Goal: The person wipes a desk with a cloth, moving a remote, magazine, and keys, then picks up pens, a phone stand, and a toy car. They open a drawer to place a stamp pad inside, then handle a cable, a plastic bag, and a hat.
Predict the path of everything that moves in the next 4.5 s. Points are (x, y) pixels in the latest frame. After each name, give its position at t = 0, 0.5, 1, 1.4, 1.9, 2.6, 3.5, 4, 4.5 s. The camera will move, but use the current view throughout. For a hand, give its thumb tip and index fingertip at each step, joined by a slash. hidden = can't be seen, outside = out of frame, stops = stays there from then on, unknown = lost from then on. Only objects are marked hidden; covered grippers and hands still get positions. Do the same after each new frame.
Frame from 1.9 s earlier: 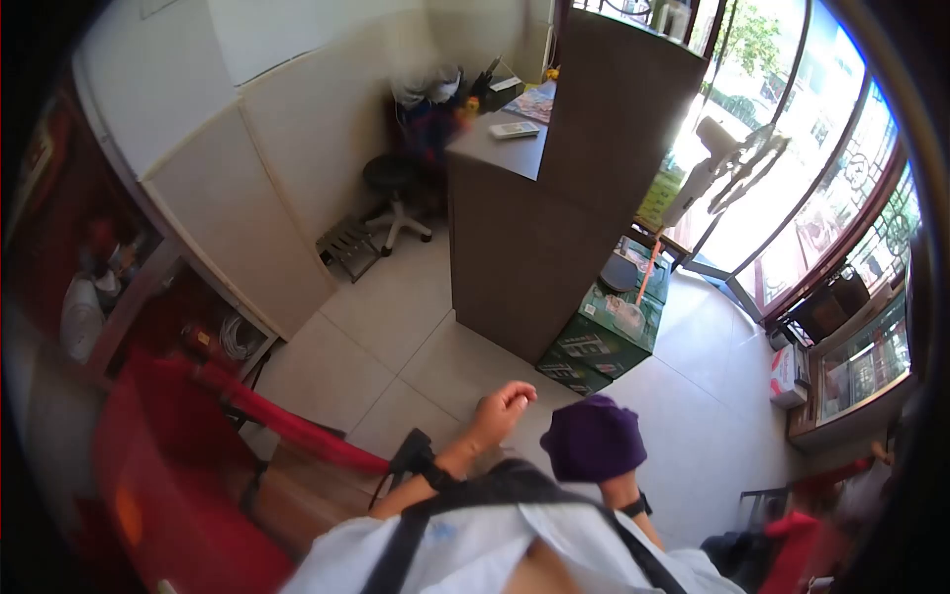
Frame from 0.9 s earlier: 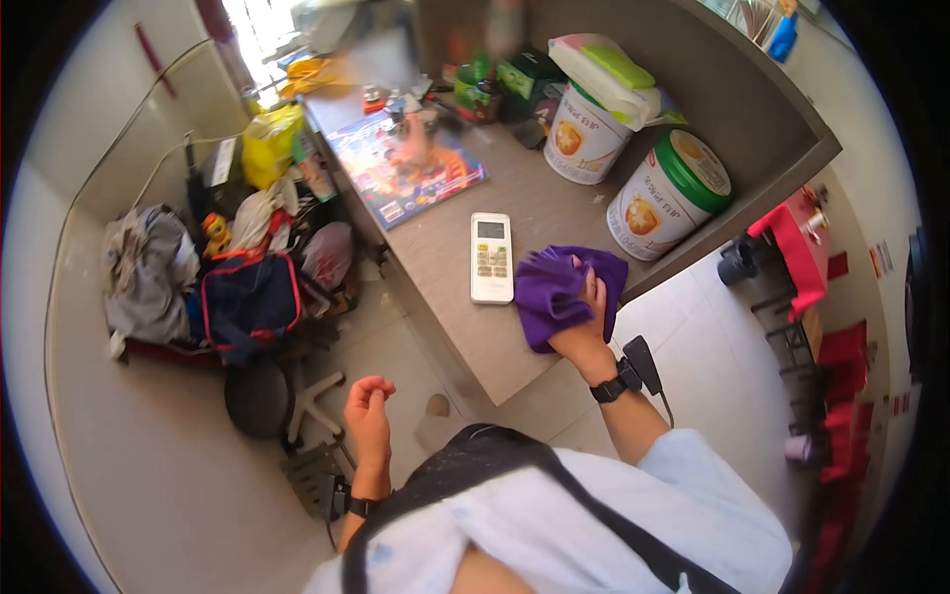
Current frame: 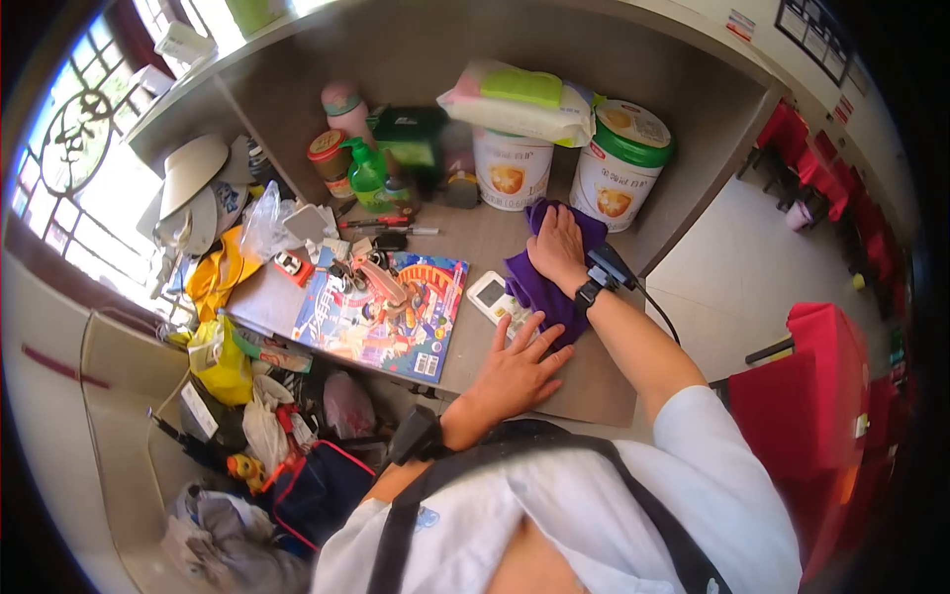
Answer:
purple cloth: (549, 278) (568, 275) (594, 280) (550, 251) (542, 298) (675, 441) (563, 403) (609, 399) (623, 434)
white remote control: (502, 304) (515, 298) (496, 305) (485, 319) (453, 307) (589, 291) (560, 304) (588, 316) (618, 369)
colorful magazine: (382, 313) (382, 313) (382, 313) (382, 313) (382, 313) (382, 313) (408, 305) (424, 316) (534, 305)
left hand: (561, 384)/(573, 350) (537, 305)/(517, 267) (526, 339)/(521, 303) (496, 357)/(488, 310) (469, 341)/(439, 295) (583, 325)/(578, 280) (326, 355)/(314, 342) (387, 395)/(393, 379) (531, 386)/(534, 388)
right hand: (532, 238)/(554, 207) (552, 235)/(550, 212) (554, 276)/(568, 245) (539, 209)/(546, 194) (520, 308)/(496, 282) (677, 428)/(683, 422) (559, 386)/(546, 328) (580, 376)/(578, 337) (625, 426)/(620, 399)

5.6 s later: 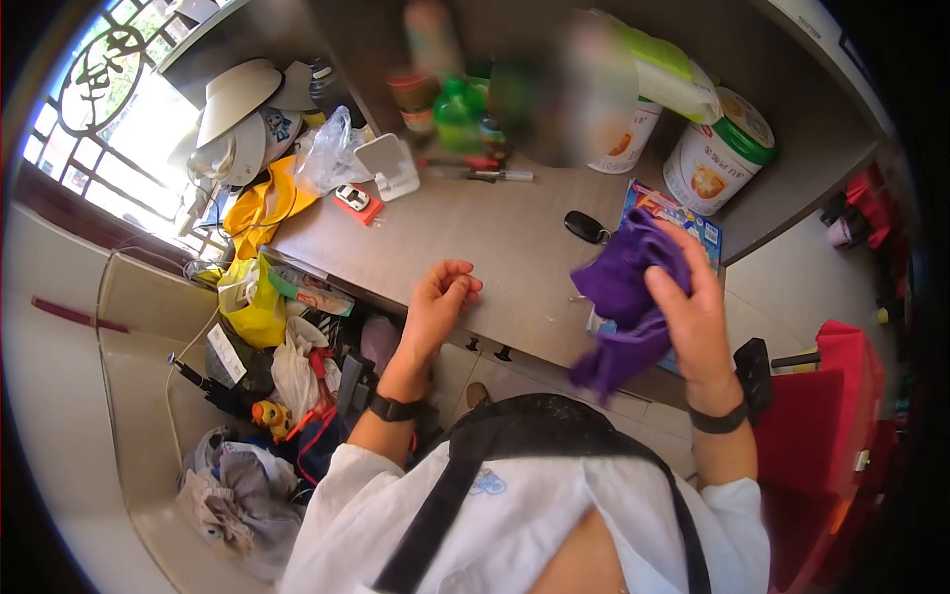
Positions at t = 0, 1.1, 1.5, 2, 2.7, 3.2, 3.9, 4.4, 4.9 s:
purple cloth: (629, 300) (520, 233) (518, 235) (466, 247) (479, 214) stops
bunch of red and black pens: (475, 169) (491, 173) (399, 155) (315, 219) (326, 234) (319, 241) (347, 238) stops
small flat black square: hidden hidden (486, 176) (486, 176) (564, 181) (569, 175) stops
green pump bottle: (459, 113) (459, 113) (459, 113) (459, 113) (459, 113) (459, 113) (457, 113) (456, 54) (512, 41)
left hand: (466, 281)/(472, 271) (467, 171)/(468, 157) (415, 156)/(413, 148) (326, 218)/(331, 217) (339, 233)/(341, 229) (335, 237)/(338, 233) (353, 224)/(355, 216) stops
right hand: (641, 283)/(643, 234) (499, 229)/(505, 197) (500, 228)/(512, 197) (432, 224)/(442, 201) (554, 187)/(556, 182) (469, 180)/(480, 157) (448, 88)/(448, 68) (443, 8)/outside outside

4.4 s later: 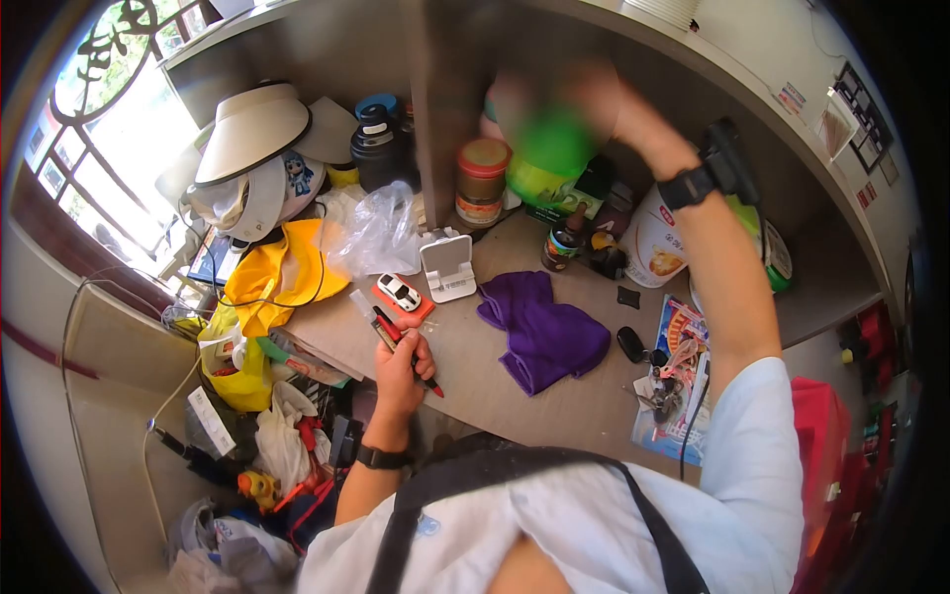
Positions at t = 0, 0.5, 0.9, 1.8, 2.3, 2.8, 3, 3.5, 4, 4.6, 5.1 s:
purple cloth: (542, 330) (542, 330) (542, 330) (542, 330) (542, 330) (542, 330) (542, 330) (517, 267) (528, 289) stops
bunch of red and black pens: (393, 340) (393, 340) (393, 339) (394, 339) (393, 338) (390, 336) (390, 336) (402, 272) (390, 266) (461, 156) (445, 173)
green pump bottle: (549, 156) (592, 145) (595, 137) stops
small dark brown bottle: (561, 241) (561, 241) (561, 241) (559, 161) (494, 120) (477, 122) (477, 121) (480, 120) (483, 119) (527, 163) (554, 150)
round red stamp pad tin: (484, 156) (484, 156) (484, 156) (484, 156) (484, 156) (484, 156) hidden hidden hidden (484, 156) (476, 184)
left hand: (413, 333)/(415, 323) (413, 333)/(414, 325) (414, 333)/(414, 323) (413, 333)/(415, 323) (413, 333)/(414, 321) (412, 333)/(414, 322) (411, 333)/(413, 322) (425, 276)/(416, 255) (414, 266)/(407, 250) (486, 173)/(485, 166) (475, 193)/(467, 175)
right hand: (561, 104)/(564, 92) (602, 98)/(603, 75) (572, 256)/(598, 227) (546, 180)/(572, 156) (483, 131)/(506, 114) (489, 152)/(503, 126) (514, 277)/(514, 242) (512, 264)/(517, 234) (475, 124)/(507, 94) (516, 170)/(522, 142) (538, 158)/(549, 129)

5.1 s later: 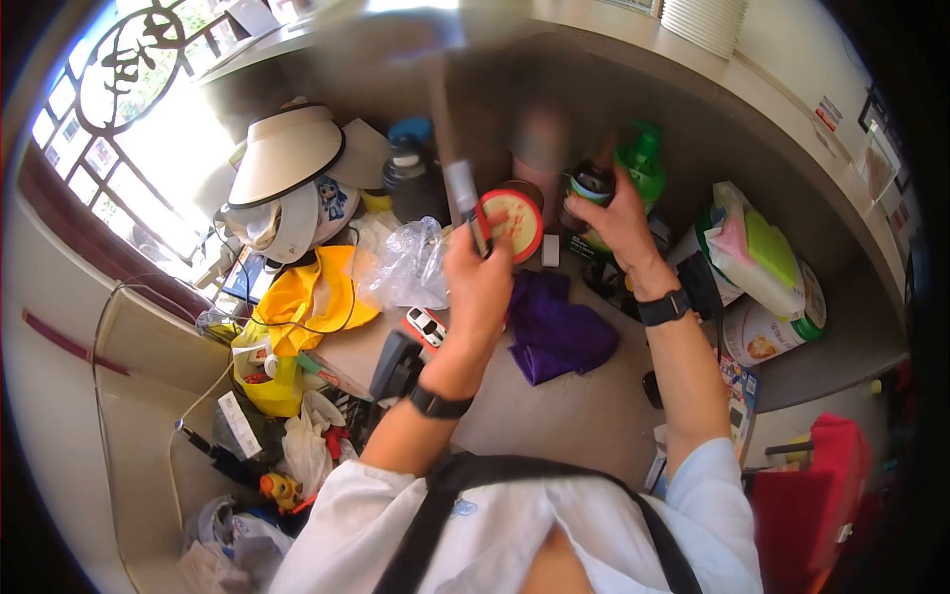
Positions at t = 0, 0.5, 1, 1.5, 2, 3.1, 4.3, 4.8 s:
bunch of red and black pens: (472, 217) (384, 368) (377, 398) (432, 512) (449, 533) (425, 469) (414, 383) (417, 402)
small dark brown bottle: (586, 193) (520, 159) hidden hidden hidden hidden hidden (509, 168)
round red stamp pad tin: (506, 226) (433, 351) (428, 402) (466, 500) (484, 523) hidden hidden hidden
wide wooden drawer with black knob: hidden hidden (536, 452) (536, 452) (532, 481) (534, 487) hidden hidden
small white tape roll: (551, 251) (551, 251) hidden hidden hidden hidden (572, 278) hidden
left hand: (502, 240)/(495, 219) (414, 369)/(394, 331) (407, 412)/(401, 384) (456, 510)/(457, 497) (478, 537)/(476, 518) (451, 480)/(449, 463) (434, 398)/(437, 389) (441, 410)/(440, 400)
right hand: (570, 201)/(582, 168) (496, 187)/(525, 154) (546, 520)/(539, 512) (560, 511)/(566, 490) (538, 548)/(534, 530) (548, 553)/(551, 530) (589, 282)/(580, 281) unknown

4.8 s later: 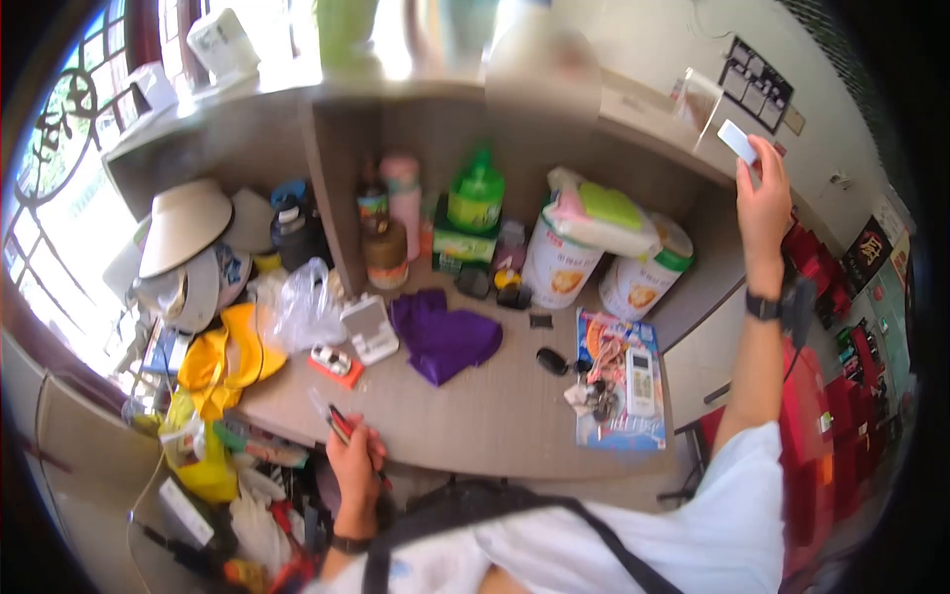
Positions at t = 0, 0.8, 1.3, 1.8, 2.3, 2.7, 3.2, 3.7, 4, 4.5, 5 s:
purple cloth: (444, 336) (434, 329) (427, 299) (416, 323) (419, 353) (451, 398) (400, 342) (454, 396) (523, 400) (509, 405) (509, 405)
bunch of red and black pens: (338, 423) (322, 442) (337, 326) (316, 371) (247, 420) (230, 435) (238, 447) (287, 428) (379, 357) (346, 382) (346, 390)
white phone stand: (370, 328) (370, 328) (372, 328) (368, 365) (321, 388) (300, 399) (307, 415) (361, 405) (427, 366) (437, 354) (437, 354)
left hand: (362, 425)/(359, 417) (342, 440)/(339, 430) (354, 330)/(346, 316) (342, 373)/(338, 369) (284, 410)/(280, 402) (263, 420)/(257, 415) (271, 434)/(265, 429) (323, 419)/(316, 412) (404, 361)/(398, 356) (368, 380)/(363, 368) (372, 384)/(370, 373)
right hand: (747, 158)/(755, 136) (418, 354)/(413, 322) (422, 299)/(421, 287) (403, 309)/(406, 287) (423, 354)/(397, 346) (467, 416)/(438, 396) (389, 348)/(379, 323) (455, 416)/(430, 401) (528, 408)/(515, 388) (430, 300)/(424, 292) (420, 311)/(406, 296)

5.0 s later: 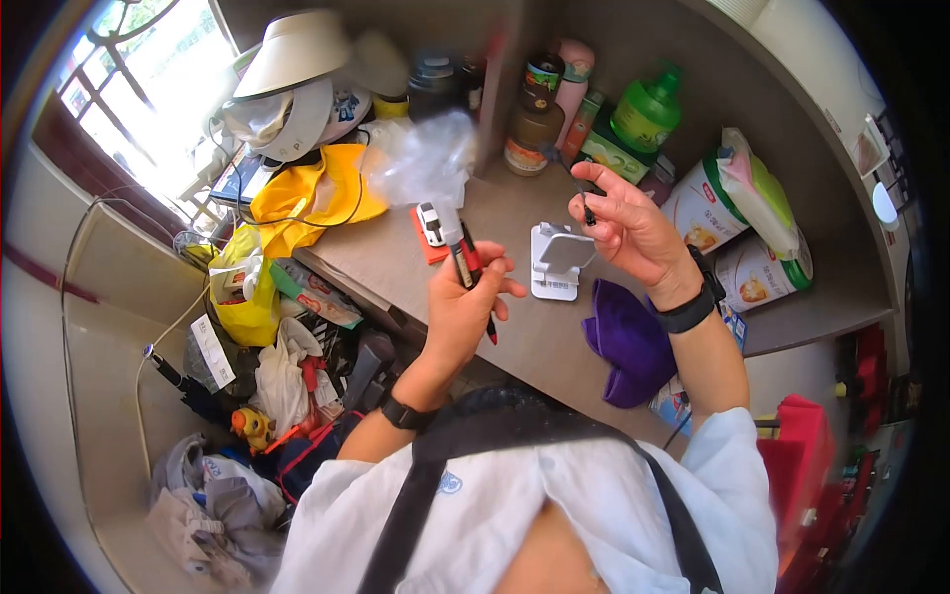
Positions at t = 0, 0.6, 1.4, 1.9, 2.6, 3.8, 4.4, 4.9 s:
bunch of red and black pens: (465, 260) (320, 337) (325, 299) (320, 321) (265, 255) (234, 294) stops
short black USB cable: (574, 181) (430, 287) (353, 297) (367, 323) (357, 358) (311, 296) hidden hidden
wooden drawer with pale top edge: (349, 294) (349, 294) (349, 294) (349, 294) (349, 294) (251, 292) (261, 297) (256, 286)
left hand: (499, 262)/(498, 250) (322, 317)/(318, 317) (354, 283)/(336, 295) (331, 295)/(327, 305) (271, 236)/(265, 244) (241, 275)/(237, 285) stops
right hand: (592, 201)/(574, 179) (504, 307)/(480, 275) (399, 291)/(391, 275) (409, 340)/(397, 321) (396, 353)/(380, 335) (347, 309)/(341, 301) (315, 331)/(311, 325) (312, 298)/(302, 285)

